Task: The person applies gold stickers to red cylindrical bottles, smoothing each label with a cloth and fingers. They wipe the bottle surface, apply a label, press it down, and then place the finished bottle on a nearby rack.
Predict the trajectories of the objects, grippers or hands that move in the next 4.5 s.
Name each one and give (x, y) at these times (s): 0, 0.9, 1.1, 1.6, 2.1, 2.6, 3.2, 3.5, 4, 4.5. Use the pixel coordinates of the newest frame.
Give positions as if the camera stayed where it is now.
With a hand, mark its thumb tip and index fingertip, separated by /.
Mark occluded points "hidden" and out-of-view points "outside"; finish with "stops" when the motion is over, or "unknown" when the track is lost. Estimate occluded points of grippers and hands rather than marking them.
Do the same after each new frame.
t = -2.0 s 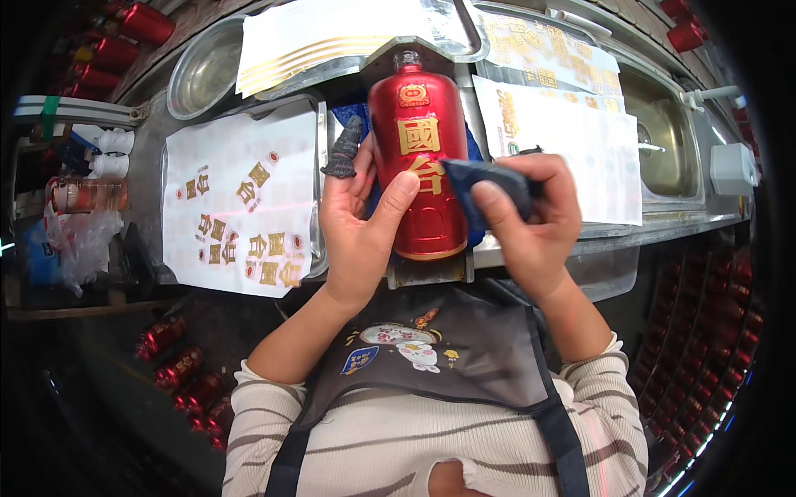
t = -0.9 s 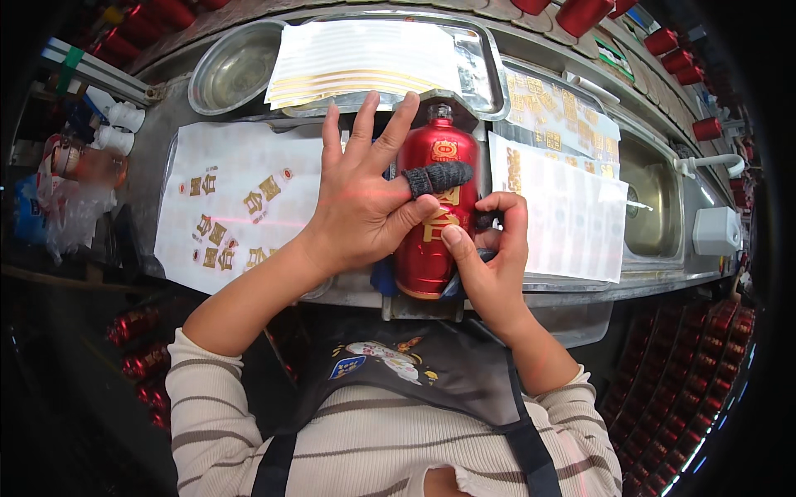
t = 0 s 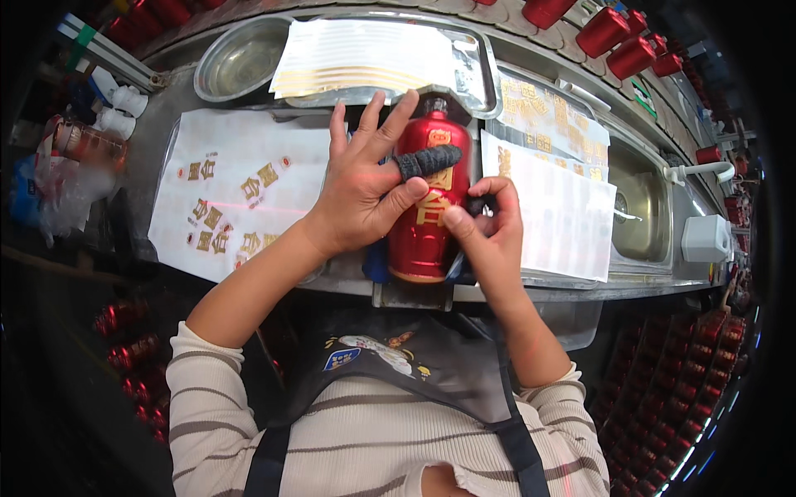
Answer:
dark blue squeegee: (468, 236) (480, 207) (477, 227) (531, 229) (572, 254) (613, 261) (643, 339) (501, 324) (485, 300) (480, 298)
gold label strip with green emblem: (504, 164) (504, 164) (504, 164) (504, 164) (540, 191) (548, 215) (565, 285) (428, 282) (426, 246) (427, 244)
left hand: (426, 185)/(421, 168) (422, 189)/(412, 164) (432, 190)/(413, 153) (450, 202)/(410, 168) (394, 196)/(350, 150) (356, 198)/(339, 157) (534, 275)/(536, 235) (372, 266)/(368, 225) (369, 224)/(361, 207) (375, 220)/(369, 202)
right hand: (449, 207)/(472, 191) (478, 198)/(493, 182) (480, 207)/(495, 196) (542, 212)/(539, 207) (555, 226)/(589, 204) (611, 226)/(616, 235) (629, 268)/(638, 267) (494, 272)/(500, 272) (478, 244)/(482, 246) (474, 244)/(478, 245)

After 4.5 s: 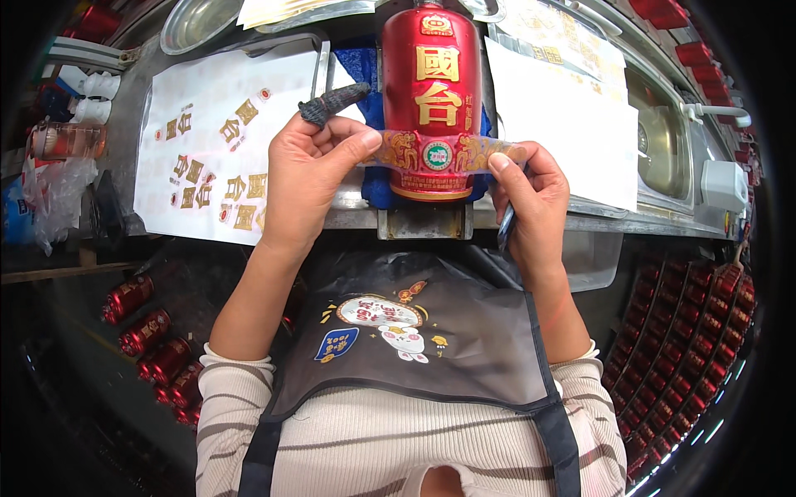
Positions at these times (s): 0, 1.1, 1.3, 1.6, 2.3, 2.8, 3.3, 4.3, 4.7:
left hand: (372, 136)/(362, 117) (376, 137)/(366, 100) (375, 133)/(357, 86) (415, 149)/(388, 89) (422, 155)/(387, 91) (413, 175)/(388, 104) (413, 168)/(392, 102) (435, 153)/(406, 103) (439, 149)/(405, 98)
right hand: (493, 158)/(498, 160) (495, 149)/(499, 135) (518, 146)/(525, 124) (467, 143)/(482, 115) (471, 145)/(484, 112) (461, 172)/(483, 116) (485, 165)/(485, 117) (469, 137)/(478, 115) (469, 140)/(479, 115)

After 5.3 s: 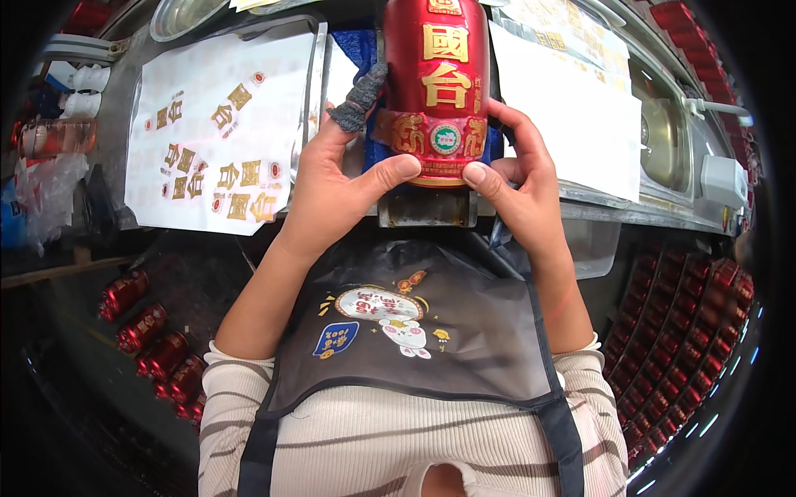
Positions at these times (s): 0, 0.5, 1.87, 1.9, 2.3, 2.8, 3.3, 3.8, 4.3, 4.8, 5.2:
dark blue squeegee: (500, 231) (511, 218) (510, 222) (508, 220) (507, 227) (522, 199) (523, 154) (519, 144) (486, 172) (460, 152) (498, 248)
gold label strip with green emblem: (445, 139) (462, 135) (448, 138) (445, 138) (434, 140) (434, 139) (448, 144) (446, 142) (445, 135) (437, 131) (407, 143)
left hand: (417, 162)/(391, 94) (402, 141)/(394, 84) (427, 158)/(395, 81) (427, 159)/(394, 80) (424, 159)/(384, 78) (424, 149)/(378, 74) (417, 158)/(385, 87) (457, 122)/(421, 91) (442, 214)/(420, 160) (399, 195)/(371, 103) (449, 192)/(409, 89)
right hand: (466, 163)/(484, 106) (485, 149)/(491, 104) (491, 149)/(488, 104) (488, 148)/(487, 102) (481, 153)/(481, 105) (528, 120)/(515, 103) (514, 141)/(532, 122) (513, 139)/(533, 126) (488, 192)/(492, 182) (463, 208)/(447, 195) (495, 186)/(493, 141)

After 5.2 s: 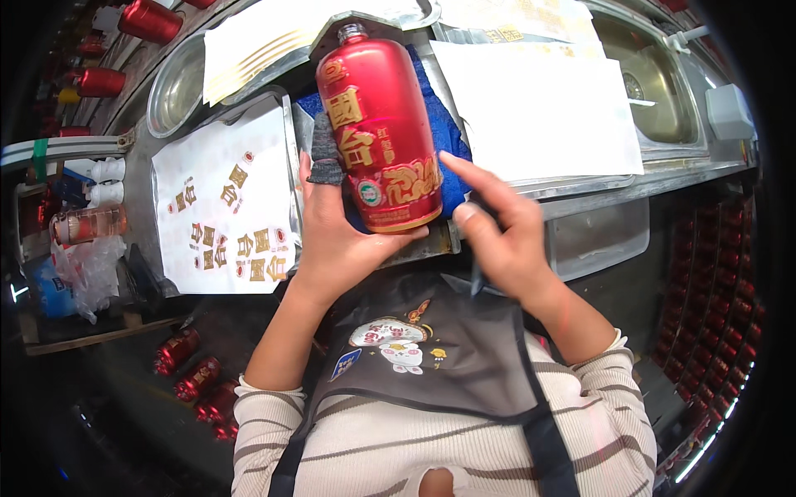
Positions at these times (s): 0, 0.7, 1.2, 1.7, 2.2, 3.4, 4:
dark blue squeegee: (479, 267) (465, 270) (461, 251) (463, 283) (423, 181) (453, 214) (476, 182)
gold label strip with green emblem: (371, 193) (360, 197) (357, 200) (358, 198) (368, 193) (408, 175) (412, 175)
left hand: (422, 225)/(361, 143) (396, 163)/(358, 132) (399, 169)/(354, 136) (402, 177)/(348, 142) (403, 212)/(330, 144) (426, 210)/(365, 134) (399, 181)/(337, 137)
right hand: (464, 208)/(450, 166) (443, 231)/(433, 164) (432, 194)/(436, 161) (426, 229)/(431, 175) (419, 171)/(428, 147) (447, 219)/(464, 198) (468, 181)/(489, 161)

